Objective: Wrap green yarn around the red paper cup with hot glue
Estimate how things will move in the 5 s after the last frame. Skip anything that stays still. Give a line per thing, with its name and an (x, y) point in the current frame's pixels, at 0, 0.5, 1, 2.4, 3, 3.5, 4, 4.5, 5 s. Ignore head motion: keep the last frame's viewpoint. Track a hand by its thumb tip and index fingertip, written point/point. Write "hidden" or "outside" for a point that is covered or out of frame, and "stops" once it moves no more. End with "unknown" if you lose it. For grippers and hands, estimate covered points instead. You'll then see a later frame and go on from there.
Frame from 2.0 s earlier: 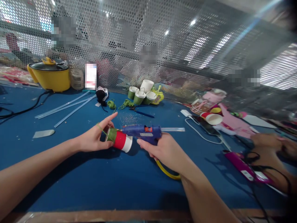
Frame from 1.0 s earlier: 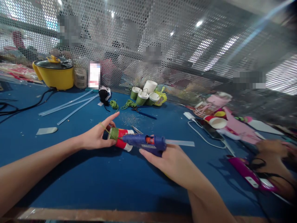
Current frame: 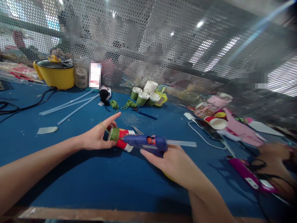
red paper cup: (122, 139) (123, 142) (123, 142) (123, 141) (122, 135) (121, 134) (122, 138) (124, 143) (125, 145)
blue hot glue gun: (149, 142) (150, 139) (152, 139) (149, 137) (156, 120) (150, 122) (156, 128) stops
left hand: (115, 142)/(121, 113) (114, 144)/(124, 115) (114, 144)/(125, 116) (114, 144)/(123, 115) (115, 140)/(120, 111) (114, 138)/(118, 109) (115, 141)/(120, 110) (116, 145)/(122, 117) (116, 147)/(125, 118)
right hand: (143, 147)/(142, 150) (144, 145)/(143, 148) (144, 145)/(144, 149) (144, 144)/(141, 144) (149, 127)/(152, 131) (148, 123)/(153, 128) (105, 131)/(107, 134) (123, 122)/(125, 127) (122, 126)/(124, 130)

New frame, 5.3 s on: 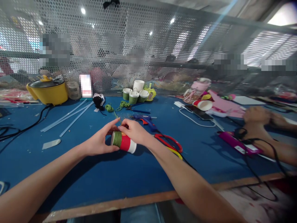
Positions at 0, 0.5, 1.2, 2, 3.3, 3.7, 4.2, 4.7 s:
red paper cup: (124, 142) (123, 141) (125, 142) (123, 139) (125, 141) (126, 145) (126, 142) (120, 133)
green yarn: (110, 108) (109, 109) (110, 108) (110, 108) (109, 108) (106, 109) (105, 114) (104, 113)
left hand: (118, 148)/(119, 119) (119, 146)/(119, 121) (121, 140)/(119, 121) (119, 142)/(118, 117) (122, 142)/(119, 129) (123, 148)/(126, 128) (122, 144)/(115, 114) (117, 136)/(108, 110)
right hand: (119, 127)/(122, 130) (119, 127)/(122, 130) (120, 127)/(122, 130) (121, 125)/(123, 129) (120, 109)/(121, 113) (100, 101)/(100, 102) (127, 97)/(126, 102) (143, 121)/(144, 119)

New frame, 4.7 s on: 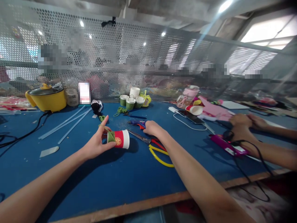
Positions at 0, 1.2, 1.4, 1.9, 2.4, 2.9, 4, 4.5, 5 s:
blue hot glue gun: (142, 125) (134, 134) (133, 136) (134, 137) (134, 134) (134, 132) (134, 136) (134, 139) (135, 134)
right hand: (140, 127)/(141, 124) (132, 139)/(133, 144) (132, 140)/(132, 144) (132, 141)/(134, 144) (133, 138)/(136, 143) (133, 137)/(138, 144) (134, 141)/(137, 147) (134, 143)/(136, 148) (133, 138)/(138, 145)

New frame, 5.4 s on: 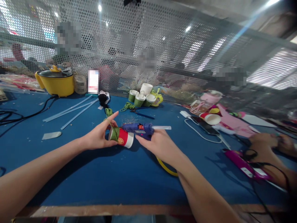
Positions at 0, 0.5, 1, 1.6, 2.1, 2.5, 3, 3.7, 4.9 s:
blue hot glue gun: (140, 129) (141, 130) (141, 132) (141, 137) (142, 133) (140, 129) (148, 115) (142, 116) (142, 122)
right hand: (138, 134)/(141, 142) (138, 135)/(140, 141) (139, 137)/(143, 147) (139, 143)/(144, 152) (140, 138)/(144, 147) (137, 134)/(138, 139) (143, 122)/(144, 124) (137, 119)/(140, 122) (121, 123)/(123, 127)

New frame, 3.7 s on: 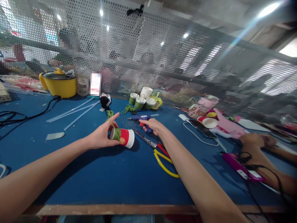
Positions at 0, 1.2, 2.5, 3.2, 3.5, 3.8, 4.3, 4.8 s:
red paper cup: (123, 137) (125, 142) (125, 143) (121, 144) (120, 143) (119, 143) stops
left hand: (120, 142)/(118, 113) (122, 146)/(122, 118) (123, 148)/(124, 119) (120, 141)/(121, 120) (118, 140)/(121, 120) (118, 140)/(121, 120) (118, 139)/(120, 119) (118, 137)/(120, 120)
right hand: (137, 121)/(141, 124) (123, 125)/(125, 129) (122, 127)/(126, 131) (120, 129)/(123, 133) (119, 129)/(121, 134) stops

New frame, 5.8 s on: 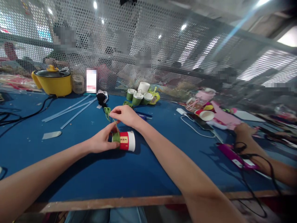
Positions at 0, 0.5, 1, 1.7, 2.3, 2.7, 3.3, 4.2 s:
red paper cup: (123, 141) (123, 138) (122, 135) (120, 133) stops
blue hot glue gun: (143, 118) (141, 119) (147, 108) (142, 124) (140, 125) (140, 127) (139, 130) (141, 128)
left hand: (120, 143)/(123, 124) (118, 140)/(120, 115) (116, 139)/(120, 113) (115, 137)/(117, 111) (116, 136)/(118, 111) (116, 136)/(116, 111) (115, 136)/(115, 111) (115, 136)/(118, 113)
right hand: (111, 113)/(111, 116) (144, 124)/(147, 128) (144, 117)/(143, 116) (135, 131)/(145, 141) (135, 131)/(137, 137) (135, 133)/(135, 137) (136, 137)/(141, 145) (136, 135)/(139, 140)

